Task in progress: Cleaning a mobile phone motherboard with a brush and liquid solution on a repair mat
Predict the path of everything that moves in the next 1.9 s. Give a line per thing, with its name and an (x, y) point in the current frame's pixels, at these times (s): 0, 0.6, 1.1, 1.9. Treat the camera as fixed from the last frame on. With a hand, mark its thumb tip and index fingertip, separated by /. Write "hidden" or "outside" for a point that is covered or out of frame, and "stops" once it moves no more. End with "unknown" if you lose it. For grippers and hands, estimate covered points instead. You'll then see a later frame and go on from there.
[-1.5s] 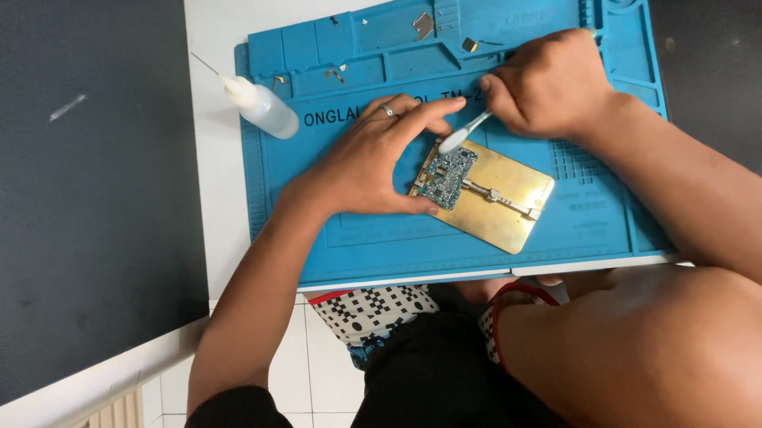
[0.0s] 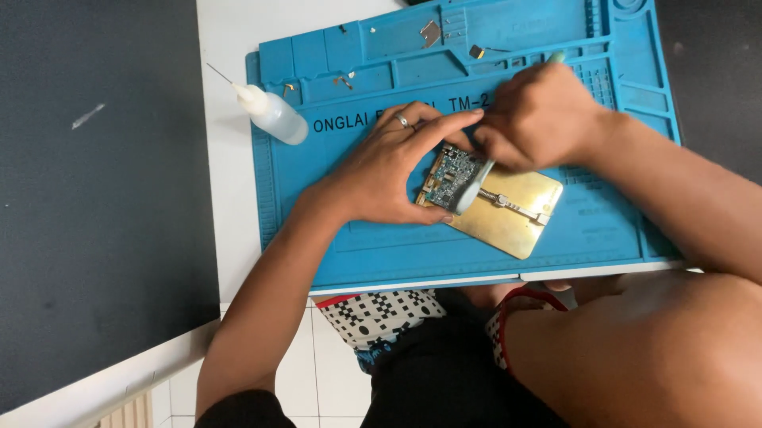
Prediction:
pale green and white toothbrush: (489, 164) (483, 173) (506, 130) (500, 126)
right hand: (483, 119)/(518, 124) (479, 129)/(511, 131) (501, 97)/(532, 106) (494, 95)/(523, 104)

